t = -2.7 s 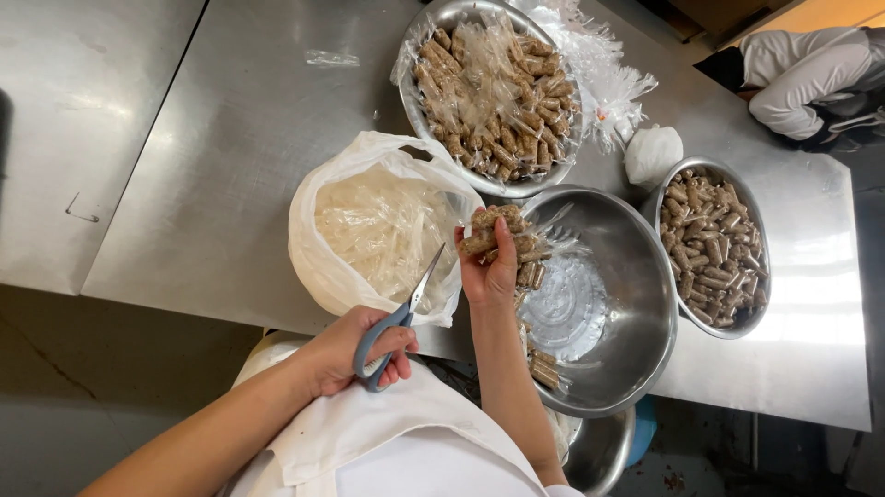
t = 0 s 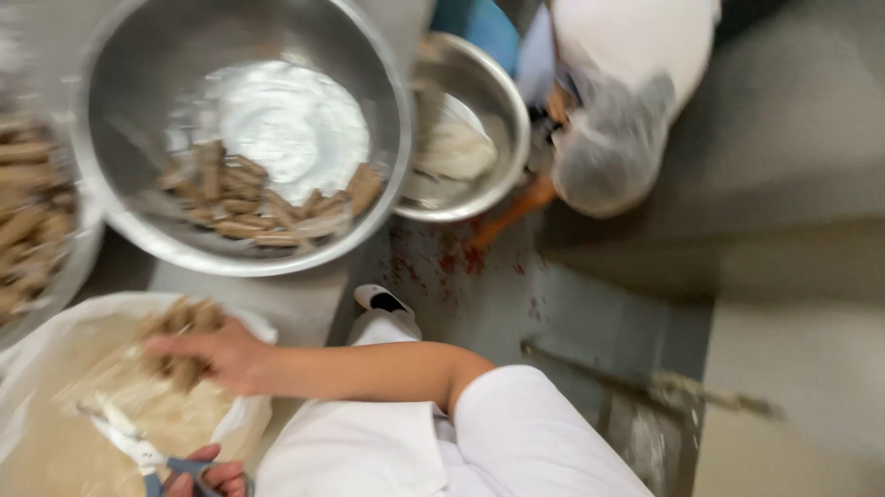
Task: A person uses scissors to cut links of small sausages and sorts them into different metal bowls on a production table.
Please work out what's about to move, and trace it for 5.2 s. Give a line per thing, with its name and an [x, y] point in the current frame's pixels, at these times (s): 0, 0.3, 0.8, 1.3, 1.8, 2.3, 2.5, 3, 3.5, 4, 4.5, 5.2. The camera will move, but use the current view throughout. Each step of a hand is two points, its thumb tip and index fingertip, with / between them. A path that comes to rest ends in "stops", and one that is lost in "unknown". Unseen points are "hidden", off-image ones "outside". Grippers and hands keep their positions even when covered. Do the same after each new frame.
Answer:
blue-handled scissors: hidden [178, 476] outside [157, 476] [149, 489] [156, 470] [169, 435] [199, 370] [171, 420] outside outside outside
bunch of small wrapped sausages: [184, 341] [148, 312] [78, 380] [125, 356] [136, 312] hidden hidden hidden hidden hidden hidden hidden
right hand: [158, 345]/[155, 338] [126, 323]/[129, 308] [62, 406]/[58, 373] [105, 378]/[113, 356] [113, 320]/[123, 297] [208, 118]/[189, 110] [359, 295]/[359, 300] [543, 214]/[548, 216] [327, 302]/[325, 308] [204, 162]/[214, 152] [250, 157]/[252, 136] [251, 166]/[221, 118]

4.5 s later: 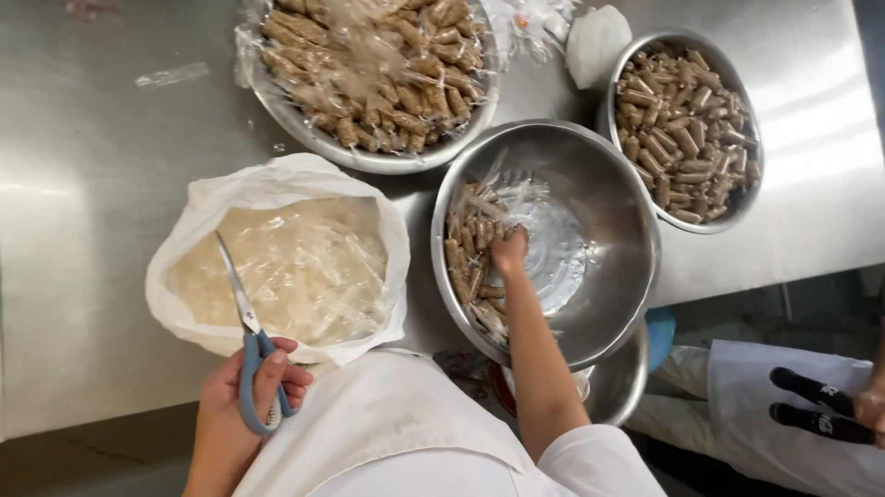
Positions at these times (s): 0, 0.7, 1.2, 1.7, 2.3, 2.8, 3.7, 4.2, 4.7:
blue-handled scissors: [254, 334] [263, 325] [289, 320] [287, 311] [307, 300] [288, 299] [257, 355] [331, 340] [293, 383]
bunch of small wrapped sausages: hidden [508, 226] [522, 231] [489, 257] [592, 236] [497, 193] [508, 199] [503, 221] [378, 290]
left hand: [280, 349]/[292, 350] [290, 348]/[300, 350] [313, 338]/[320, 343] [312, 331]/[318, 333] [329, 318]/[334, 322] [312, 317]/[318, 318] [286, 371]/[291, 372] [338, 380]/[341, 345] [295, 427]/[280, 412]
right hand: [499, 234]/[514, 227] [502, 246]/[528, 214] [517, 246]/[534, 230] [479, 269]/[493, 254] [592, 237]/[594, 205] [492, 215]/[518, 190] [497, 214]/[527, 192] [478, 240]/[480, 228] [372, 329]/[358, 301]

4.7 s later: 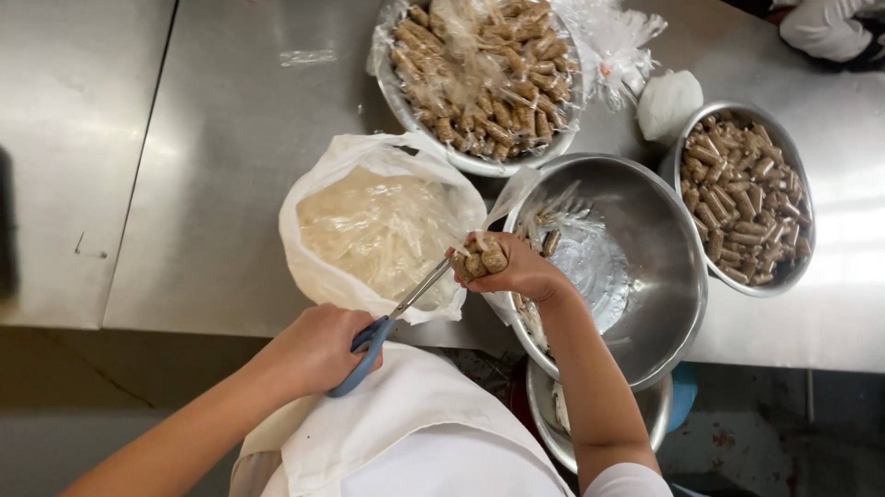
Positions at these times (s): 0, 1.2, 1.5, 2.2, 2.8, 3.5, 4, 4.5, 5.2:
blue-handled scissors: [386, 323] [345, 316] [349, 317] [387, 323] [399, 315] [402, 316] [391, 318] [389, 314] [398, 313]
bunch of small wrapped sausages: [478, 257] [431, 252] [427, 253] [461, 195] [459, 208] [461, 214] [468, 220] stops
left hand: [384, 360]/[367, 347] [343, 354]/[333, 354] [348, 358]/[337, 356] [389, 350]/[405, 369] [412, 335]/[414, 355] [413, 336]/[419, 353] [406, 335]/[409, 353] [401, 332]/[406, 347] [408, 338]/[415, 351]
right hand: [466, 290]/[458, 263] [434, 279]/[427, 257] [435, 277]/[421, 255] [452, 192]/[447, 178] [452, 199]/[450, 183] [458, 206]/[456, 188] [464, 210]/[461, 195] [467, 211]/[463, 198] [478, 214]/[473, 202]

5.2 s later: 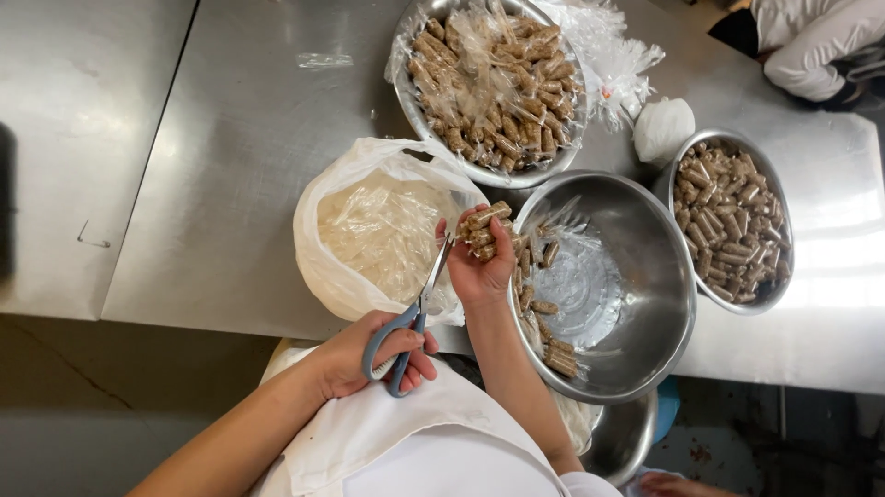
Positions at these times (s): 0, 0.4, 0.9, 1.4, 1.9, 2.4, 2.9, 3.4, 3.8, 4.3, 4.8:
blue-handled scissors: [416, 312] [426, 303] [435, 295] [257, 211] [151, 211] [192, 219] [300, 193] [416, 225] [459, 227] [477, 228] [428, 248]
bunch of small wrapped sausages: [485, 231] [489, 231] [494, 223] [500, 217] [516, 237] [539, 260] [643, 270] [676, 226] hidden hidden hidden
left hand: [426, 336]/[431, 350] [434, 330]/[437, 342] [442, 315]/[445, 331] [297, 231]/[300, 225] [185, 214]/[191, 214] [220, 234]/[222, 236] [344, 213]/[331, 208] [437, 247]/[429, 235] [476, 244]/[470, 229] [487, 252]/[478, 229] [437, 276]/[441, 249]
right hand: [493, 221]/[487, 209] [496, 222]/[491, 210] [496, 213]/[492, 202] [505, 208]/[500, 198] [524, 228]/[519, 222] [550, 245]/[543, 244] [652, 259]/[648, 260] [689, 215]/[685, 218] [722, 190]/[773, 209] [548, 246]/[550, 248] [603, 270]/[606, 268]

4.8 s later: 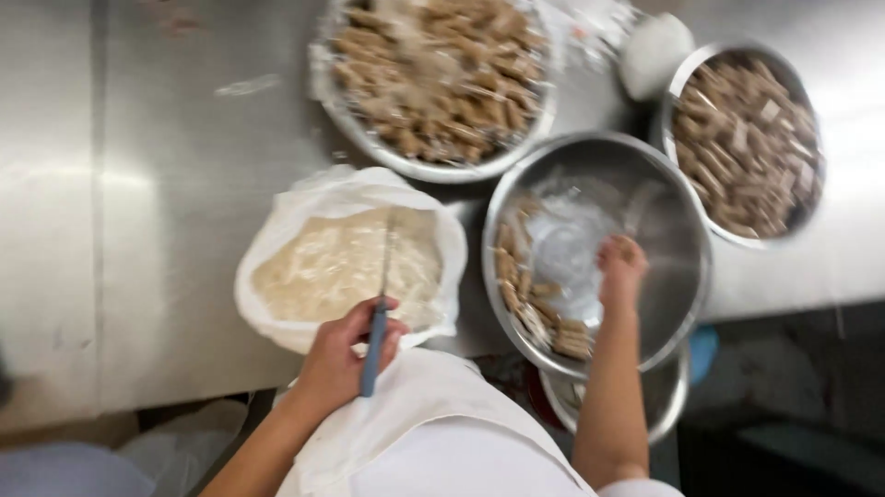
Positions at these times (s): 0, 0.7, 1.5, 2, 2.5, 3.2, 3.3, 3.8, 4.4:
blue-handled scissors: [380, 309] [371, 314] [402, 321] [387, 324] [401, 351] [349, 368] [340, 363] [332, 378] [289, 379]
bunch of small wrapped sausages: hidden [596, 248] [565, 322] [572, 307] [583, 272] [427, 293] [423, 289] [410, 300] [404, 289]
left hand: [394, 338]/[395, 305] [392, 346]/[393, 321] [414, 353]/[415, 322] [403, 355]/[403, 325] [407, 383]/[407, 343] [353, 404]/[335, 397] [347, 404]/[326, 402] [336, 413]/[313, 416] [304, 412]/[288, 423]
right hand: [605, 244]/[608, 241] [595, 265]/[589, 248] [574, 339]/[562, 311] [573, 324]/[573, 305] [578, 271]/[575, 260] [418, 322]/[417, 281] [416, 320]/[415, 282] [408, 333]/[401, 288] [403, 323]/[395, 262]

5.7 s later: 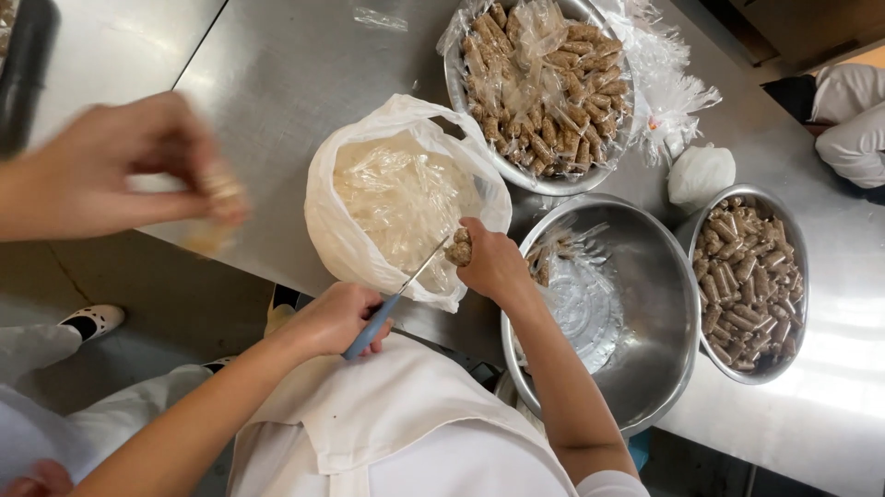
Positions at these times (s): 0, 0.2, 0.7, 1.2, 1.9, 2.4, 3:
blue-handled scissors: [396, 297] [399, 308] [391, 295] [453, 304] [418, 267] [415, 270] [413, 276]
bunch of small wrapped sausages: [459, 247] [462, 252] [475, 266] [524, 186] [506, 188] [506, 193] [511, 197]
left hand: [388, 338]/[381, 337] [394, 346]/[380, 342] [399, 323]/[394, 331] [459, 333]/[457, 346] [427, 290]/[425, 309] [423, 297]/[424, 312] [417, 307]/[418, 322]
right hand: [464, 276]/[461, 227] [466, 281]/[463, 235] [472, 287]/[471, 259] [530, 174]/[527, 166] [508, 177]/[510, 165] [511, 182]/[511, 173] [506, 186]/[529, 181]

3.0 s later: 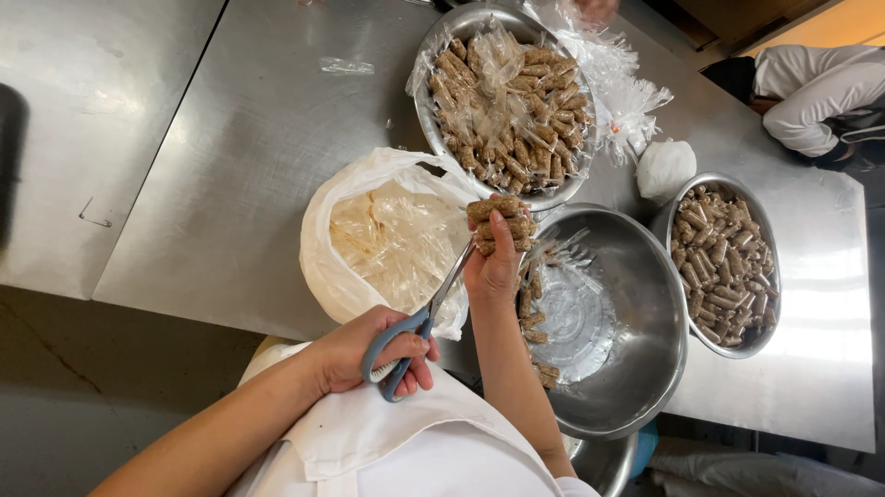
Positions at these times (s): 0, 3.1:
blue-handled scissors: [423, 318] [501, 259]
left hand: [431, 347]/[433, 360] [512, 276]/[507, 277]
right hand: [495, 214]/[515, 207] [696, 230]/[719, 215]

